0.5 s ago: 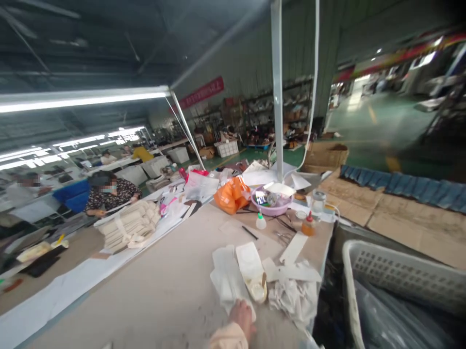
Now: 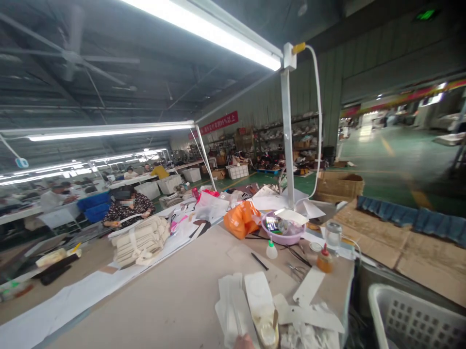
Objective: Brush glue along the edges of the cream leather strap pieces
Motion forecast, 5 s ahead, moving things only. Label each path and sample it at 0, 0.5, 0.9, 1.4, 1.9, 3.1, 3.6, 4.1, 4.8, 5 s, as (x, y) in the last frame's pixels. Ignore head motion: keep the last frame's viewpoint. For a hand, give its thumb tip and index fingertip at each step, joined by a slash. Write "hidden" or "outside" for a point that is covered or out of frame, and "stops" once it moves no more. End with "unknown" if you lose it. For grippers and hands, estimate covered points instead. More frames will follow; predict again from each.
thin white lining strip: hidden (231, 347) outside outside outside outside outside outside outside outside

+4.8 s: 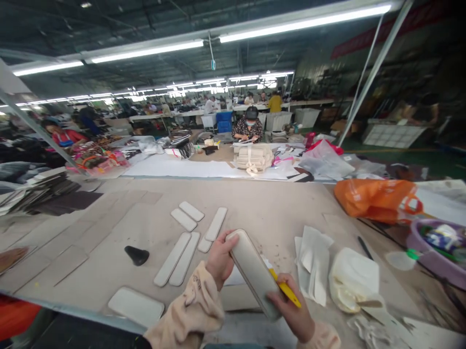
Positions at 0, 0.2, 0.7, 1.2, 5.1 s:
yellow-handled glue brush: (282, 286) (289, 290) (290, 293) (275, 281) (313, 336)
cream leather strap piece with dark edge: (254, 273) (259, 274) (259, 275) (248, 266) (216, 233)
thin white lining strip: (254, 272) (260, 271) (260, 273) (250, 267) (216, 233)
left hand: (239, 236)/(236, 232) (242, 238)/(242, 233) (239, 239)/(239, 238) (231, 238)/(233, 236) (243, 335)/(258, 333)
right hand: (270, 292)/(279, 285) (274, 291)/(284, 286) (276, 296)/(287, 292) (265, 284)/(272, 282) (310, 348)/(307, 342)

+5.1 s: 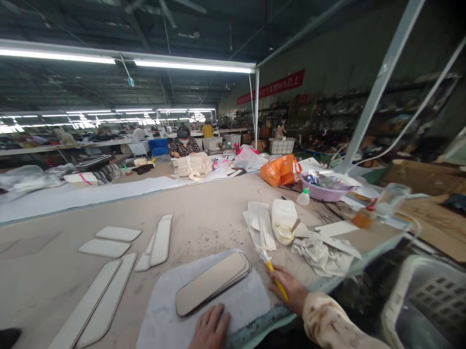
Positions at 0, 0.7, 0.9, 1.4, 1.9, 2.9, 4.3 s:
yellow-handled glue brush: (273, 273) (270, 275) (265, 283) (236, 260) (210, 274) (249, 253) (202, 315)
left hand: (215, 333)/(229, 316) (225, 343)/(229, 328) (199, 333)/(190, 306) (194, 307)/(179, 281) (197, 312)/(186, 279) (196, 309)/(187, 277) (194, 309)/(186, 277)
right hand: (274, 286)/(271, 284) (265, 281)/(264, 272) (258, 278)/(255, 270) (239, 252)/(234, 257) (209, 265)/(211, 274) (247, 249)/(248, 252) (199, 318)/(201, 322)

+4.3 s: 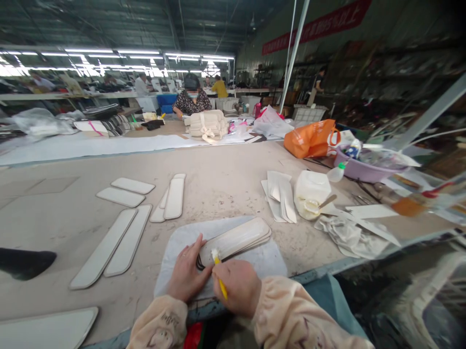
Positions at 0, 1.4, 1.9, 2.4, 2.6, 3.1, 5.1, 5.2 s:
yellow-handled glue brush: (219, 272) (299, 218) (360, 207) (358, 208) (349, 208) (293, 215) (266, 218) (269, 216)
thin white lining strip: hidden hidden hidden hidden (293, 197) (247, 221) (230, 237) (232, 237)
left hand: (209, 264)/(201, 235) (206, 261)/(202, 236) (301, 220)/(298, 216) (300, 215)/(292, 218) (291, 196)/(286, 199) (203, 227)/(198, 227) unknown
right hand: (216, 275)/(218, 278) (296, 219)/(288, 214) (342, 215)/(343, 207) (339, 215)/(342, 208) (333, 216)/(335, 209) (280, 220)/(286, 216) (261, 227)/(259, 222) (263, 225)/(263, 219)

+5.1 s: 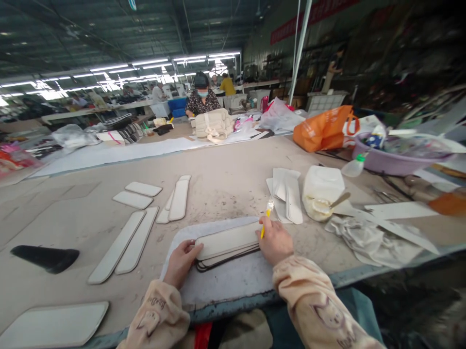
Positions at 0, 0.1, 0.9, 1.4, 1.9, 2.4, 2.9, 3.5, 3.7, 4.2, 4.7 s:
yellow-handled glue brush: (267, 219) (270, 217) (262, 230) (267, 229) (263, 227) (263, 228) (262, 229) (260, 227) (260, 227) (257, 229) (253, 227)
cream leather strap piece with dark edge: (229, 244) (229, 244) (224, 228) (226, 223) (221, 220) stops
thin white lining strip: (229, 239) (231, 239) (224, 225) (226, 221) (221, 219) (220, 220) (219, 216) (217, 215) (218, 218) stops
right hand: (262, 230)/(260, 224) (264, 227)/(263, 221) (250, 237)/(260, 234) (255, 234)/(263, 230) (251, 235)/(261, 230) (250, 235)/(260, 230) (250, 235)/(260, 230) (248, 233)/(258, 228) (247, 234)/(257, 229) (244, 236)/(253, 231) (243, 234)/(251, 230)

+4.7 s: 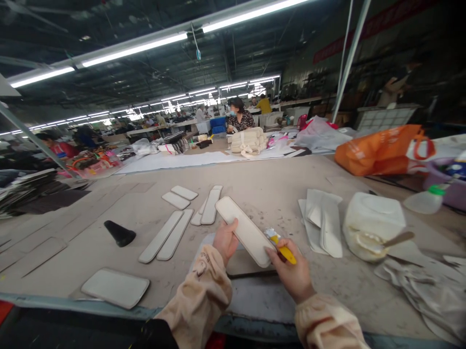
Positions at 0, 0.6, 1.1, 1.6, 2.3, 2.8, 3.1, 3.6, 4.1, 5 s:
yellow-handled glue brush: (281, 246) (301, 239) (291, 242) (415, 264) (392, 242) (437, 260) (452, 264) (263, 251) (269, 249) (255, 257)
cream leather strap piece with dark edge: (245, 232) (217, 205) (217, 210) stops
thin white lining strip: (245, 231) (217, 204) (217, 210) stops
left hand: (239, 218)/(236, 214) (224, 198)/(219, 193) (236, 279)/(232, 250) (235, 275)/(231, 252) (235, 276)/(232, 253) (235, 276)/(233, 254) (236, 279)/(232, 252) (237, 282)/(229, 245) stops
right hand: (270, 251)/(278, 249) (292, 241)/(295, 241) (300, 238)/(288, 238) (403, 253)/(395, 252) (380, 238)/(379, 239) (427, 247)/(417, 269) (435, 251)/(416, 259) (263, 244)/(261, 251) (267, 241)/(270, 263) (256, 250)/(257, 271)

